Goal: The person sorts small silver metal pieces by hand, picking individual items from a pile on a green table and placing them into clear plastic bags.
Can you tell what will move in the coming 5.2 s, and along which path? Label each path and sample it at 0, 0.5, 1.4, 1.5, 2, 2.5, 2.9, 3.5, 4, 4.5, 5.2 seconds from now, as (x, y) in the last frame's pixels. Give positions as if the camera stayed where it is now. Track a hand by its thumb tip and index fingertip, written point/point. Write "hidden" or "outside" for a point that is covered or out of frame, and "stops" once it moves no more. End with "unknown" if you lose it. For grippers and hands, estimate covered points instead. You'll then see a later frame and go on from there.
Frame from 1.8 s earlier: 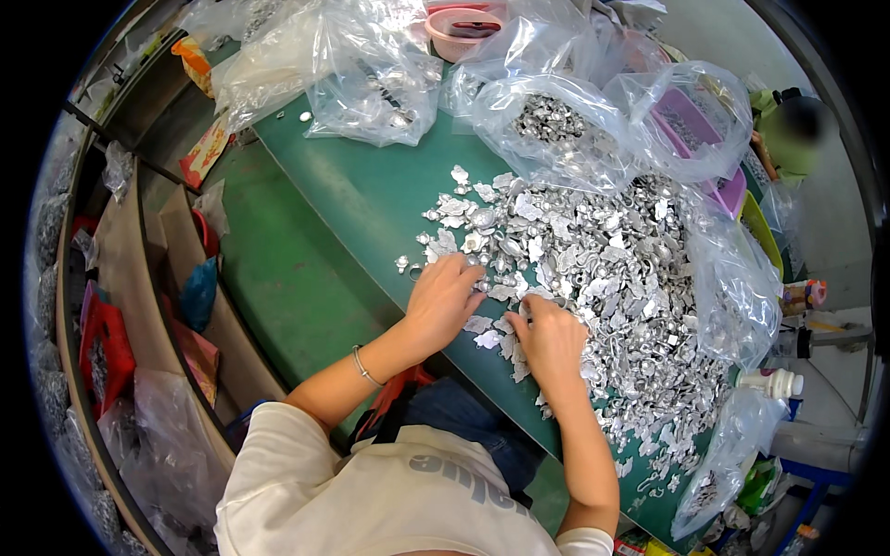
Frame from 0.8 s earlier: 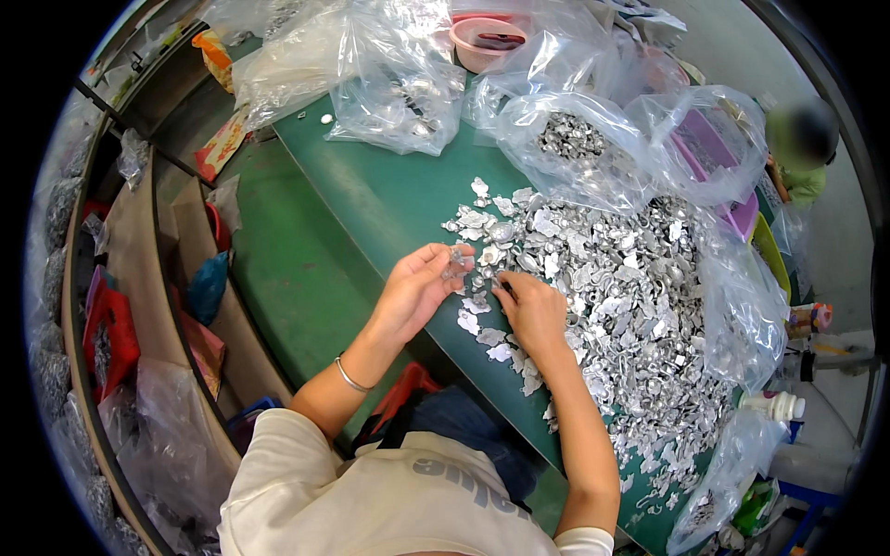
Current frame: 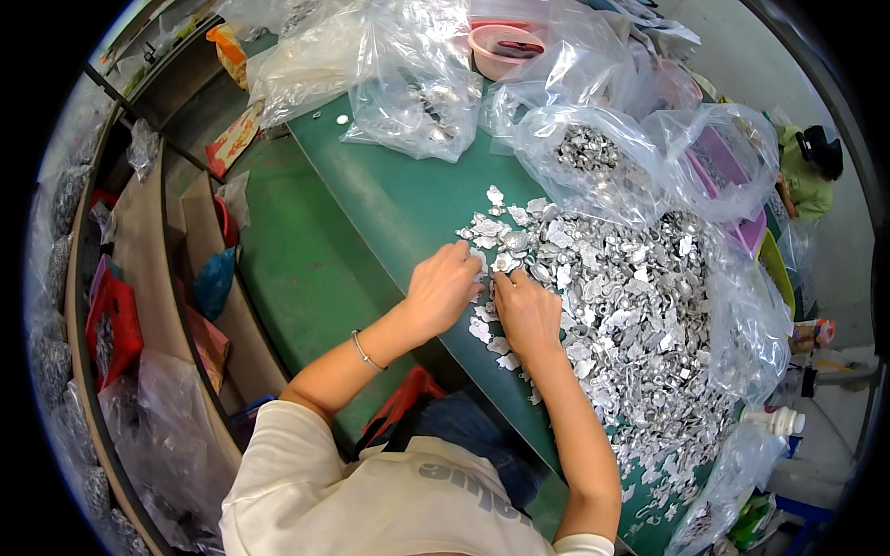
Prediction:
handful of silver metal pieces: (460, 254) (451, 231) (408, 283) (410, 281) (417, 260) (436, 247) (436, 247) (483, 322) (557, 268) hidden hidden
handful of silver metal pieces: (555, 300) (549, 292) (545, 300) (526, 291) (542, 284) (513, 287) (549, 298) (553, 316) hidden hidden hidden
left hand: (476, 288)/(475, 270) (450, 224)/(452, 226) (429, 271)/(425, 264) (429, 277)/(421, 265) (407, 253)/(415, 259) (452, 254)/(448, 248) (454, 255)/(451, 247) (481, 302)/(501, 302) (557, 235)/(574, 236) (544, 178)/(556, 165) (452, 290)/(458, 270)
right hand: (499, 291)/(501, 278) (522, 281)/(522, 276) (518, 287)/(519, 283) (500, 286)/(507, 275) (543, 258)/(531, 261) (490, 283)/(503, 291) (523, 293)/(521, 290) (567, 282)/(545, 296) (578, 289)/(584, 280) (572, 321)/(572, 314) (513, 317)/(517, 308)

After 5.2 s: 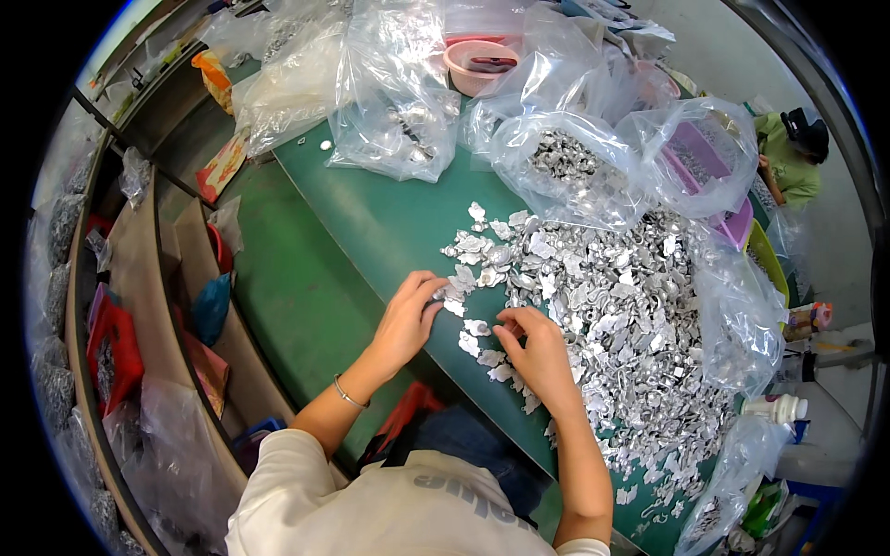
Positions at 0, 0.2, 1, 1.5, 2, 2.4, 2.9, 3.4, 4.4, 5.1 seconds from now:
left hand: (441, 307)/(445, 287) (432, 300)/(438, 289) (550, 384)/(565, 369) (503, 371)/(514, 360) (555, 410)/(581, 388) (540, 391)/(569, 374) (508, 347)/(535, 333) (595, 424)/(620, 410) (606, 418)/(624, 404) (614, 404)/(621, 397)
right hand: (501, 330)/(505, 321) (503, 330)/(506, 319) (599, 416)/(605, 407) (736, 455)/(742, 456) (625, 419)/(654, 405) (572, 431)/(612, 412) (547, 434)/(566, 416) (643, 429)/(648, 430) (633, 443)/(648, 437) (639, 447)/(650, 446)

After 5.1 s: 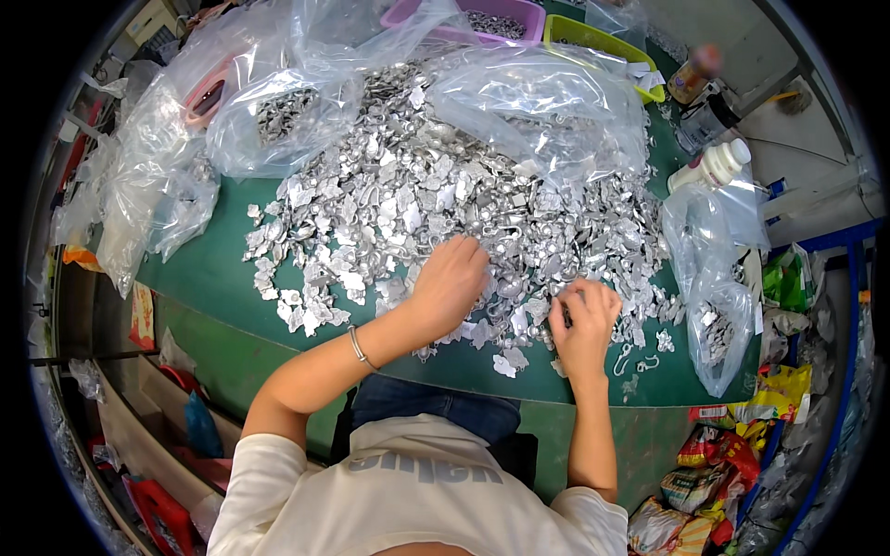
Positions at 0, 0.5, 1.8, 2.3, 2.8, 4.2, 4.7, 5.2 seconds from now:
handful of silver metal pieces: hidden hidden hidden hidden (578, 308) (575, 317) (549, 336) hidden
left hand: (483, 278)/(481, 266) (470, 284)/(474, 265) (355, 432)/(359, 430) (372, 380)/(392, 376) (488, 309)/(489, 298) (493, 333)/(491, 318) (491, 330)/(485, 326) (491, 325)/(487, 315)
right hand: (551, 303)/(561, 295) (561, 298)/(565, 298) (514, 392)/(507, 395) (535, 431)/(534, 418) (569, 303)/(573, 292) (592, 306)/(583, 305) (520, 327)/(519, 314) (539, 318)/(539, 314)

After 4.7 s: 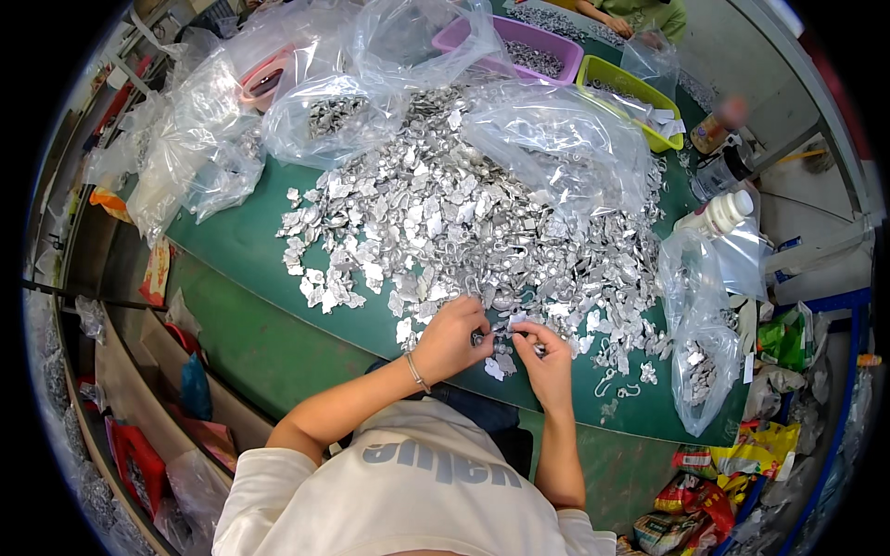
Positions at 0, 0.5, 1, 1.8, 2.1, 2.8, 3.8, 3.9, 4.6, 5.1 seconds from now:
handful of silver metal pieces: (477, 338) (469, 329) (473, 310) (473, 297) (473, 292) hidden (443, 287) (436, 295) (445, 299) (452, 302)
handful of silver metal pieces: (540, 349) hidden hidden (563, 316) (575, 326) (512, 273) (535, 288) (538, 289) (554, 295) (566, 300)
left hand: (488, 336)/(483, 331) (489, 330)/(487, 321) (482, 314)/(481, 301) (500, 297)/(502, 287) (491, 290)/(493, 284) (479, 280)/(479, 268) (443, 259)/(458, 265) (444, 270)/(459, 275) (501, 272)/(495, 272) (462, 278)/(474, 288)
right hand: (515, 337)/(516, 325) (532, 330)/(533, 328) (533, 315)/(538, 302) (572, 316)/(569, 300) (584, 314)/(574, 307) (510, 272)/(519, 271) (512, 277)/(521, 271) (501, 283)/(514, 275) (521, 276)/(531, 269) (578, 272)/(564, 276)

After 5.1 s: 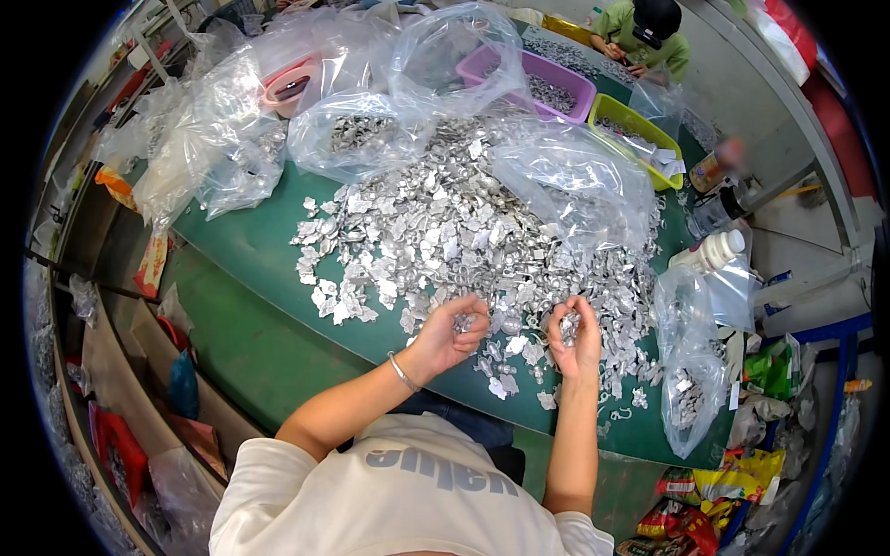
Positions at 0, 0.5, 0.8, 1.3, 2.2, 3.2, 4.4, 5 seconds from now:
handful of silver metal pieces: (463, 322) (470, 342) (473, 346) (471, 348) (474, 352) (492, 351) (469, 352) (459, 315)
handful of silver metal pieces: (569, 327) (543, 310) (537, 310) (549, 311) (570, 313) (536, 366) hidden hidden
left hand: (474, 301)/(484, 311) (483, 323)/(496, 319) (485, 326)/(498, 323) (484, 328)/(496, 324) (485, 336)/(498, 331) (503, 324)/(522, 330) (488, 321)/(496, 326) (472, 313)/(472, 306)
right hand: (581, 301)/(568, 305) (537, 304)/(541, 304) (532, 306)/(538, 299) (534, 310)/(542, 309) (552, 306)/(553, 297) (508, 348)/(513, 336) (522, 313)/(531, 313) (514, 312)/(521, 308)

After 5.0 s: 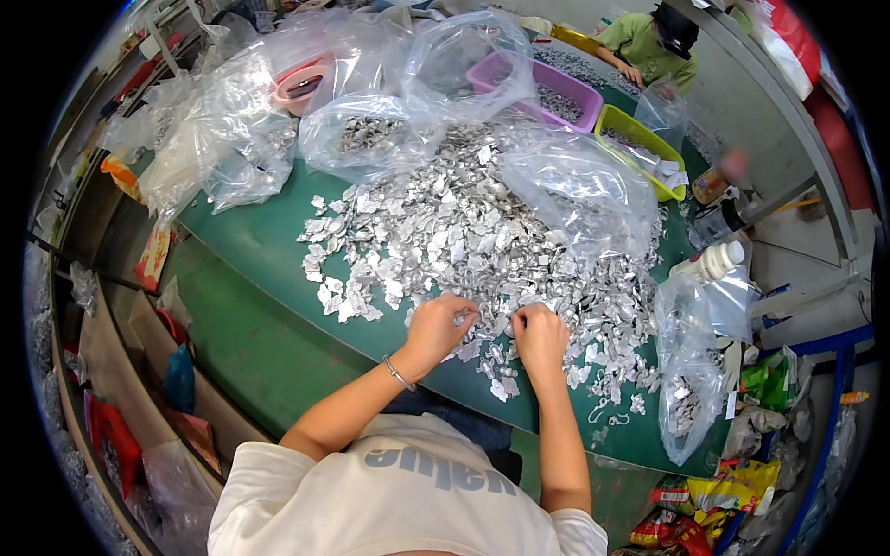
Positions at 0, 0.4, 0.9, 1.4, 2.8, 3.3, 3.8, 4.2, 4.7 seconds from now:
handful of silver metal pieces: (460, 318) (474, 346) (446, 307) (378, 128) hidden hidden hidden hidden hidden
small silver metal piece: hidden hidden hidden hidden hidden hidden hidden (492, 305) (534, 305)
left hand: (474, 317)/(474, 310) (478, 310)/(493, 321) (441, 271)/(450, 276) (368, 116)/(377, 108) (427, 330)/(449, 310) (410, 318)/(431, 303) (422, 308)/(435, 296) (444, 309)/(456, 298) (488, 312)/(485, 295)
right hand: (515, 317)/(522, 313) (510, 311)/(508, 310) (490, 330)/(487, 315) (503, 327)/(498, 319) (494, 340)/(498, 320) (516, 355)/(511, 342) (491, 311)/(492, 302) (483, 297)/(492, 298) (547, 298)/(537, 292)

